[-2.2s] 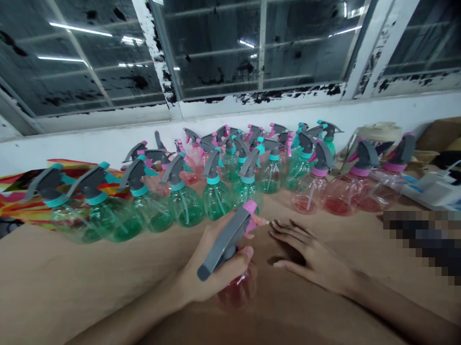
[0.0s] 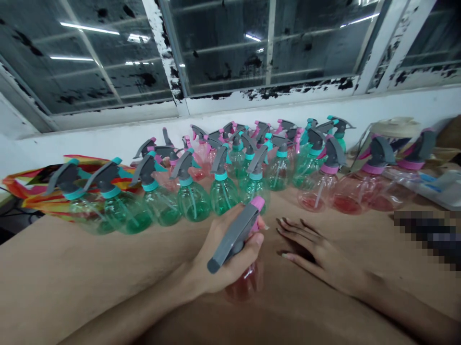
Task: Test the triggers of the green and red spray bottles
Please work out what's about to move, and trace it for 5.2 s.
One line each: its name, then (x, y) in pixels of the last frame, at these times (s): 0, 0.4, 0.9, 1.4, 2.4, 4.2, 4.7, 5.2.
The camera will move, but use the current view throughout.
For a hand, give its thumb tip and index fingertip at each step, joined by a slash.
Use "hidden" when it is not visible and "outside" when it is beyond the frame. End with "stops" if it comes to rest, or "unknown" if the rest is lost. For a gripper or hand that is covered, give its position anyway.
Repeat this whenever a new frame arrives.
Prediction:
left hand: (256, 237)/(265, 231) (258, 235)/(265, 231) (256, 239)/(263, 222) (255, 235)/(263, 232) (255, 236)/(264, 216) (254, 235)/(261, 231) (259, 234)/(261, 240) (265, 243)/(267, 211)
right hand: (289, 258)/(277, 229) (289, 258)/(278, 230) (289, 258)/(277, 229) (288, 258)/(277, 230) (289, 258)/(278, 229) (288, 256)/(278, 227) (289, 257)/(278, 227) (276, 304)/(267, 242)

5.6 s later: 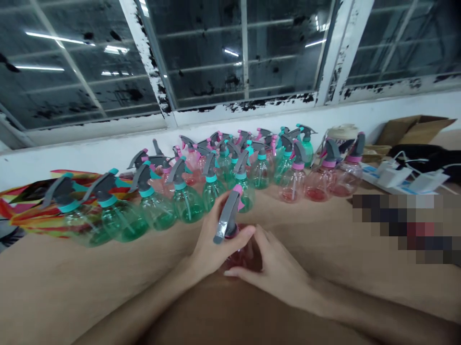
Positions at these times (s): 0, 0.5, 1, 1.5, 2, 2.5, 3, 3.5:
red spray bottle with pink collar: (235, 240) (255, 204) (267, 183) stops
red spray bottle with pink collar: (293, 176) (293, 176) (293, 176) (293, 176) (299, 180) (269, 231) (229, 255) (225, 256)
left hand: (250, 226)/(237, 191) (236, 253)/(237, 231) (236, 253)/(239, 233) (234, 251)/(236, 232) (235, 251)/(237, 234) (258, 251)/(246, 211) (238, 235)/(245, 213) (241, 238)/(248, 223)

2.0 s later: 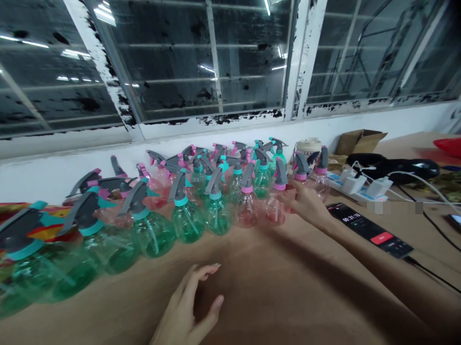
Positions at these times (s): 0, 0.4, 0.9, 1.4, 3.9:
red spray bottle with pink collar: (277, 198) (249, 272) (197, 324) (188, 333) (174, 277)
left hand: (213, 294)/(215, 271) (238, 300)/(222, 245) (210, 288)/(218, 254) (214, 292)/(223, 264) (194, 248)/(198, 240)
right hand: (275, 194)/(281, 188) (239, 310)/(251, 265) outside/(205, 297) (249, 289)/(238, 259) (256, 284)/(242, 257)

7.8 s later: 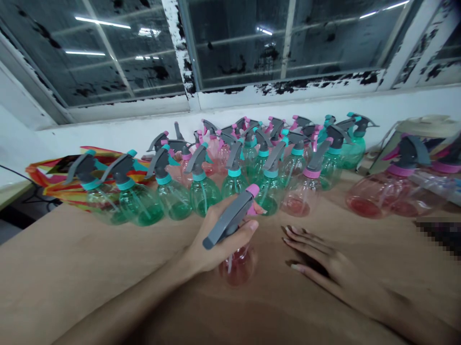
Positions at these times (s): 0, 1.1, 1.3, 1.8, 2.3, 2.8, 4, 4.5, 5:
red spray bottle with pink collar: (235, 241) (239, 251) (245, 258) (334, 238) (351, 192) (340, 183) (343, 187) stops
red spray bottle with pink collar: (382, 185) (382, 185) (382, 185) (382, 185) (382, 185) (382, 185) (409, 211) (302, 256) (242, 258)
left hand: (253, 224)/(257, 220) (263, 233)/(261, 210) (274, 246)/(267, 213) (280, 273)/(275, 224) (264, 260)/(271, 238) (263, 262)/(274, 247) (265, 258)/(274, 241) (280, 270)/(275, 225) (264, 252)/(261, 224)
right hand: (299, 268)/(285, 239) (282, 294)/(275, 241) (235, 333)/(248, 247) (326, 261)/(334, 228) (347, 199)/(362, 185) (346, 192)/(363, 172) (411, 203)/(430, 200) (296, 276)/(307, 253) (227, 321)/(241, 246)

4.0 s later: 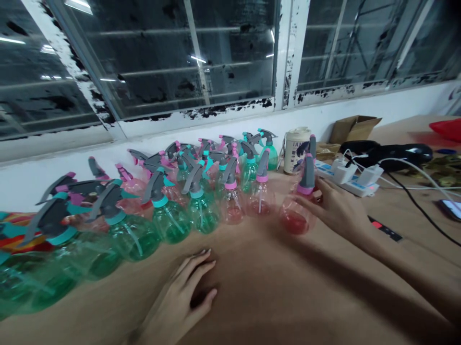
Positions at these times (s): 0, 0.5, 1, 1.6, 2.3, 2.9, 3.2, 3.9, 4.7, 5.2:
red spray bottle with pink collar: (300, 202) (224, 277) (165, 311) (144, 313) (141, 315) (152, 309) (144, 313) (141, 313) (144, 309) (140, 314)
left hand: (208, 288)/(214, 265) (205, 302)/(200, 253) (174, 294)/(178, 261) (158, 284)/(167, 262) (160, 275)/(169, 275) (168, 279)/(172, 262) (177, 282)/(172, 258) (164, 271)/(165, 260) (171, 276)/(168, 257) (169, 270)/(161, 276)
right hand: (294, 198)/(307, 191) (210, 305)/(227, 272) outside/(168, 291) (224, 297)/(213, 267) (227, 296)/(214, 268) stops

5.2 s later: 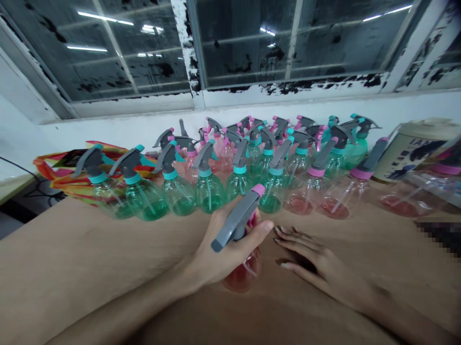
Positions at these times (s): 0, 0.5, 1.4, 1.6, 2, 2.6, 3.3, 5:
red spray bottle with pink collar: (240, 246) (240, 244) (241, 240) (241, 240) (242, 237) (243, 237) (241, 240) (394, 186)
right hand: (288, 267)/(275, 240) (289, 267)/(276, 241) (289, 268)/(275, 240) (288, 268)/(276, 241) (289, 267)/(276, 241) (289, 268)/(276, 241) (287, 270)/(274, 239) (396, 199)/(405, 174)

